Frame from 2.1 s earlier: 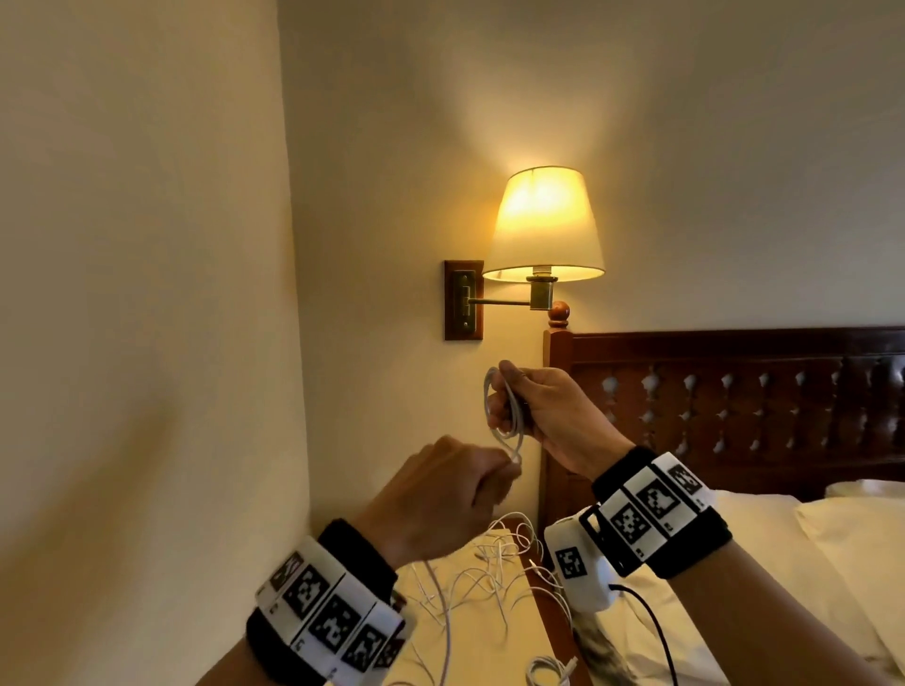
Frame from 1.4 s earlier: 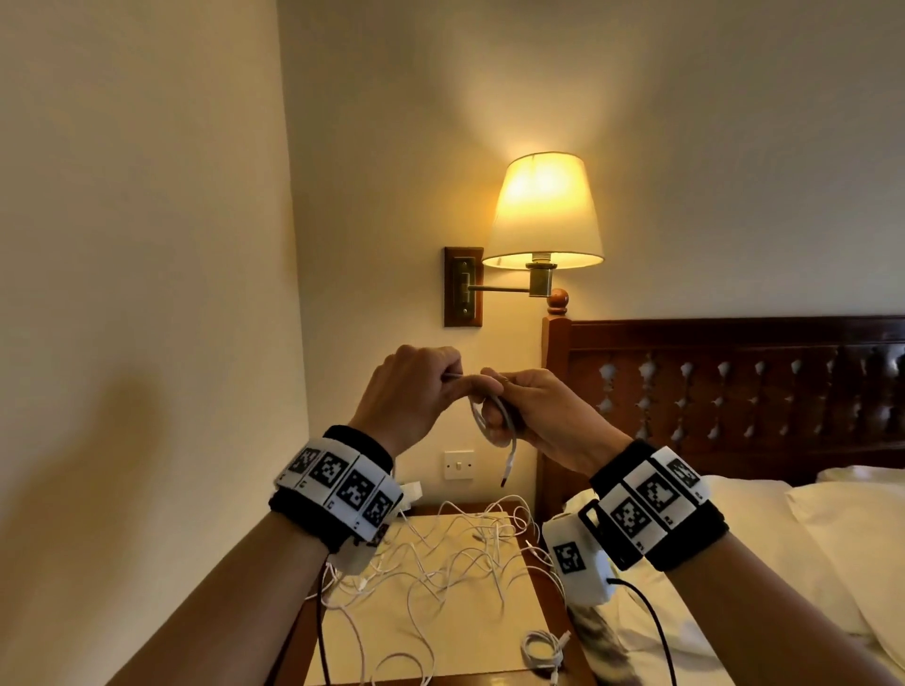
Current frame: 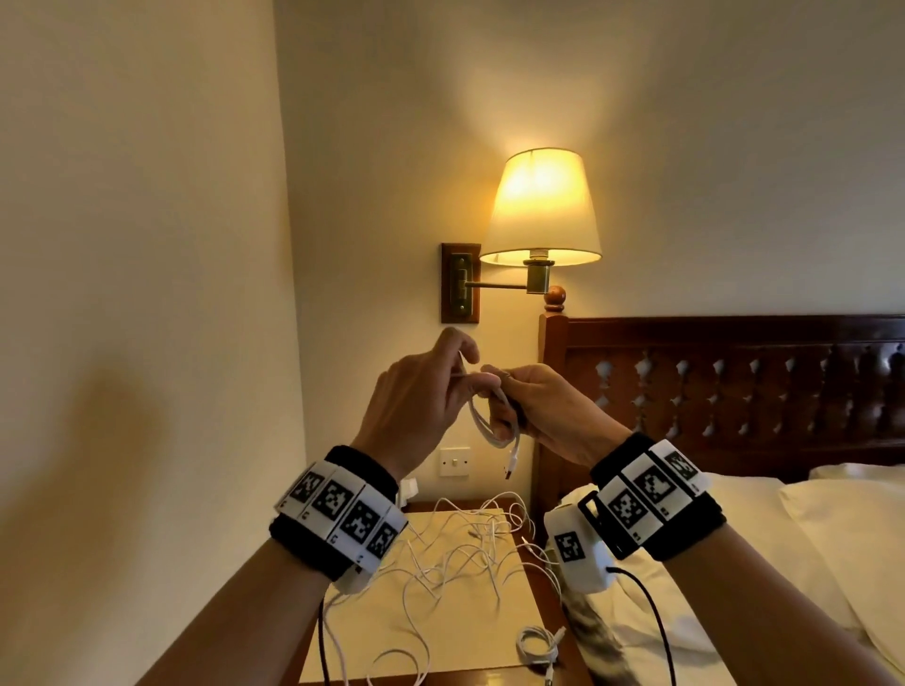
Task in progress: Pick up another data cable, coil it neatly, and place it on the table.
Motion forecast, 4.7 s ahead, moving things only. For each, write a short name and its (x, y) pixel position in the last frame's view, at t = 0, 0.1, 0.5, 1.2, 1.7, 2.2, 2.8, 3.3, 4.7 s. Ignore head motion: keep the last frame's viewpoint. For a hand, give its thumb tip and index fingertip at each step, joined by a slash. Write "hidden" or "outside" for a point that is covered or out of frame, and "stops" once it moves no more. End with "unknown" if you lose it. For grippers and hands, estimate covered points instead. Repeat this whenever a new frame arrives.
white USB data cable: (493, 419) (484, 421) (485, 407) (461, 402) (459, 413) (461, 407) (462, 405) (464, 403) (487, 395)
left hand: (499, 377)/(479, 362) (492, 377)/(478, 359) (464, 361)/(476, 401) (436, 358)/(452, 390) (436, 372)/(453, 401) (430, 364)/(451, 400) (427, 363)/(449, 396) (433, 362)/(453, 398) (492, 479)/(470, 506)
right hand: (491, 364)/(479, 399) (489, 367)/(475, 401) (496, 354)/(489, 385) (493, 398)/(481, 407) (497, 389)/(491, 396) (463, 407)/(477, 400) (467, 387)/(465, 387) (499, 393)/(473, 404) (505, 369)/(491, 395)

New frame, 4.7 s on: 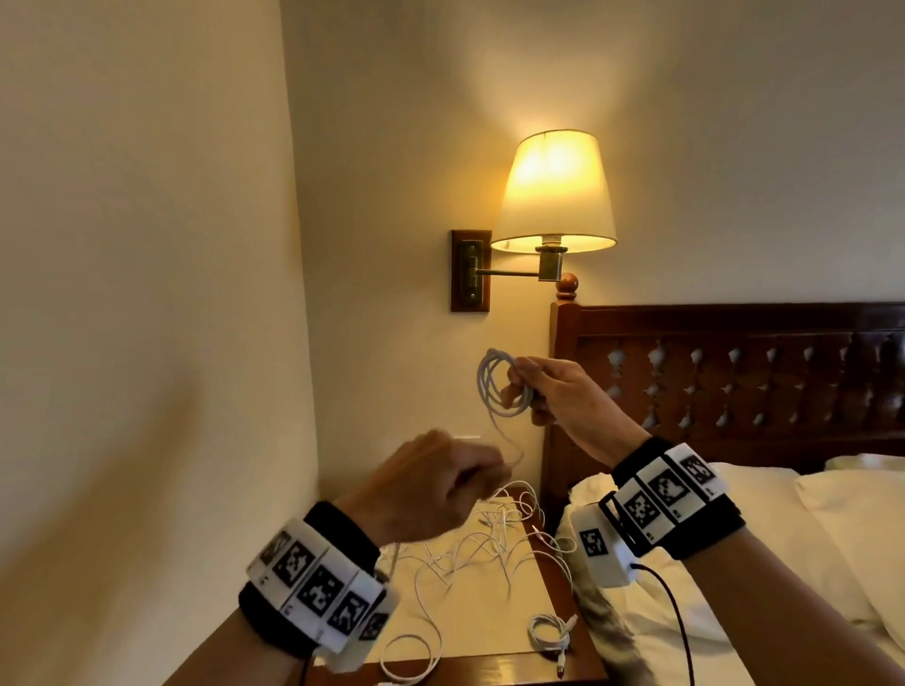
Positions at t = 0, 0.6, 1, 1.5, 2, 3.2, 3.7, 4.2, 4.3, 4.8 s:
white USB data cable: (503, 383) (487, 409) (517, 389) (507, 391) (505, 407) (489, 386) (534, 348) (482, 400) (485, 399) (469, 386)
left hand: (509, 469)/(486, 495) (476, 361)/(468, 374) (426, 394)/(429, 410) (515, 450)/(506, 469) (465, 374)/(461, 385) (488, 381)/(490, 383) (440, 396)/(451, 410) (459, 331)/(476, 356) (476, 347)/(484, 379) (446, 355)/(457, 383)
right hand: (520, 357)/(507, 384) (513, 362)/(502, 396) (552, 356)/(543, 374) (521, 364)/(504, 390) (525, 362)/(516, 397) (523, 349)/(505, 374) (573, 309)/(551, 332) (487, 345)/(485, 381) (486, 342)/(486, 380) (510, 376)/(486, 345)

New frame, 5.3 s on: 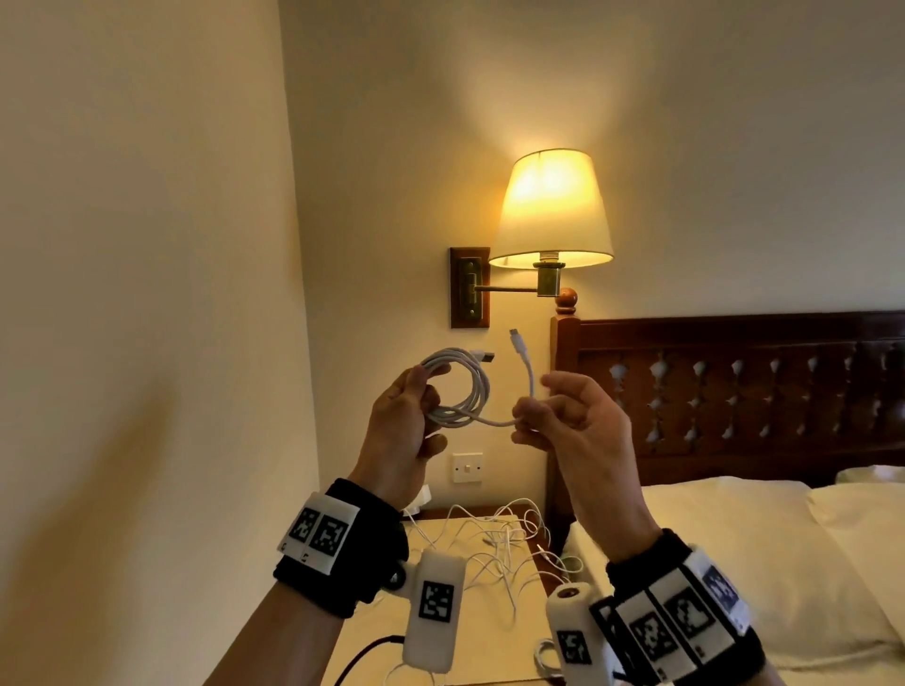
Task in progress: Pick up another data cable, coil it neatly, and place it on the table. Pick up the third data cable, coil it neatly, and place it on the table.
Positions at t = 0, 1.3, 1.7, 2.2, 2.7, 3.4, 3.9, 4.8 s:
white USB data cable: (457, 388) (471, 404) (457, 410) (464, 421) (489, 471) hidden hidden (499, 645)
left hand: (421, 368)/(453, 367) (441, 377)/(461, 383) (423, 387)/(448, 405) (435, 387)/(455, 408) (468, 465)/(468, 466) unknown
right hand: (534, 405)/(533, 380) (471, 369)/(473, 356) (452, 382)/(461, 364) (467, 404)/(459, 394) (511, 459)/(500, 443) unknown

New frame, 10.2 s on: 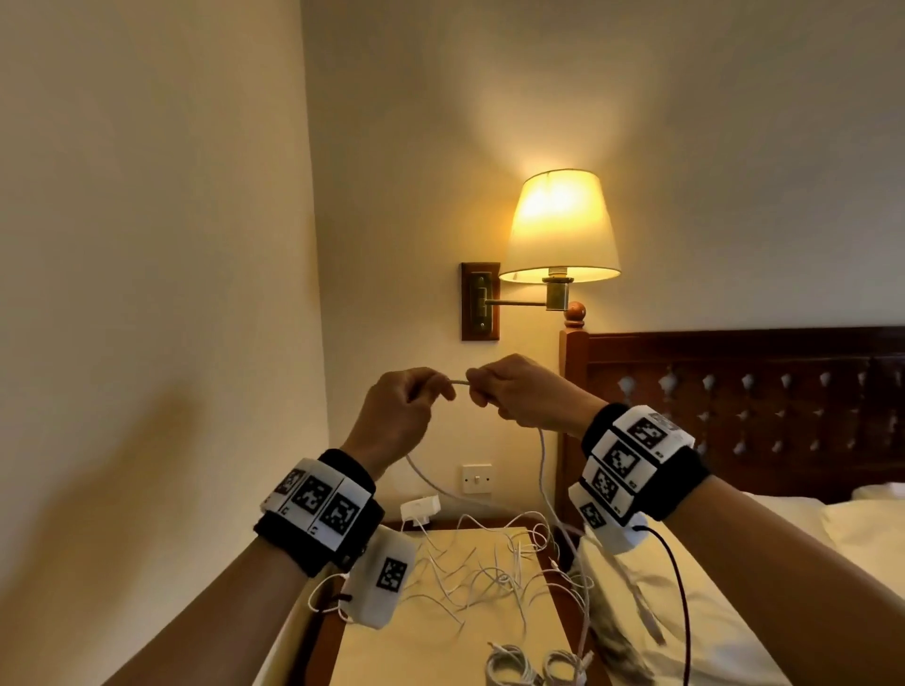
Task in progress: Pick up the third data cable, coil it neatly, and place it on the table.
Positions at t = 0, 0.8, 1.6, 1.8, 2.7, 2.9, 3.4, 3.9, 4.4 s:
thin white data cable: (460, 382) (412, 379) (438, 359) (451, 362) (492, 405) (490, 408) (515, 410) (507, 418) (522, 397)
left hand: (436, 375)/(451, 390) (361, 377)/(378, 387) (408, 346)/(412, 377) (412, 381)/(420, 398) (476, 340)/(470, 372) (469, 357)/(464, 390) (500, 500)/(492, 533) (490, 379)/(480, 395) (440, 410)/(432, 438)
right hand: (470, 369)/(476, 403) (475, 374)/(482, 408) (490, 355)/(490, 390) (528, 331)/(521, 354) (496, 370)/(473, 397) (498, 369)/(486, 390) (519, 361)/(501, 377) (498, 378)/(479, 407) (543, 359)/(539, 366)

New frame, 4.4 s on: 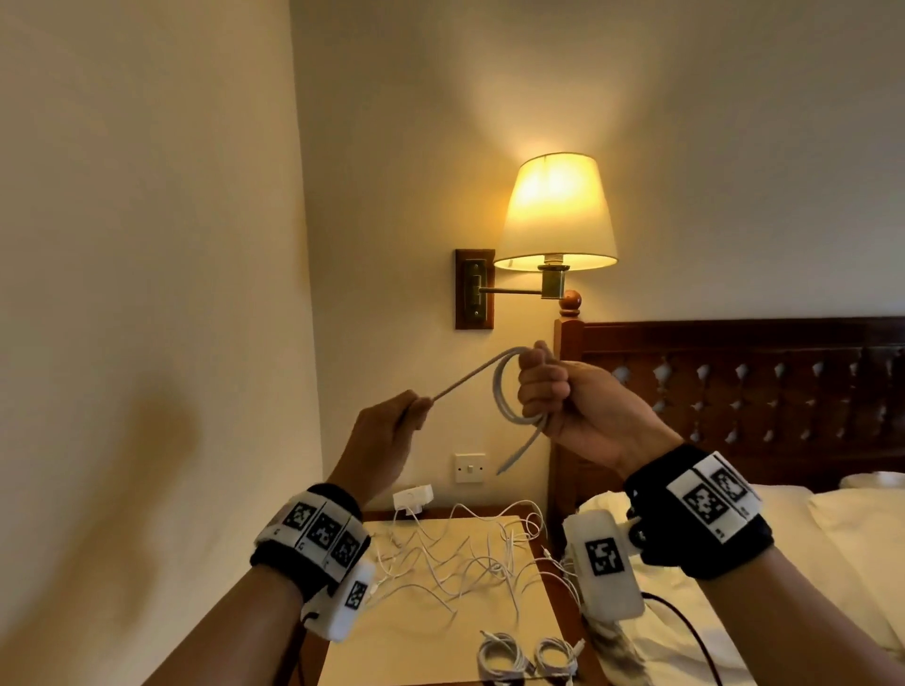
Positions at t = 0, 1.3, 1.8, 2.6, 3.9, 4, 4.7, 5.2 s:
thin white data cable: (516, 386) (482, 406) (465, 409) (470, 404) (543, 363) (533, 368) (493, 401) (498, 384)
left hand: (431, 400)/(423, 428) (467, 365)/(480, 399) (446, 367)/(457, 391) (449, 359)/(467, 392) (383, 399)/(392, 411) (395, 418)/(401, 439) (466, 360)/(463, 369) (437, 387)/(441, 382)
right hand: (538, 347)/(534, 354) (487, 357)/(481, 385) (493, 405)/(484, 414) (469, 407)/(498, 397) (579, 341)/(561, 354) (570, 337)/(550, 357) (512, 362)/(499, 396) (529, 351)/(515, 371)

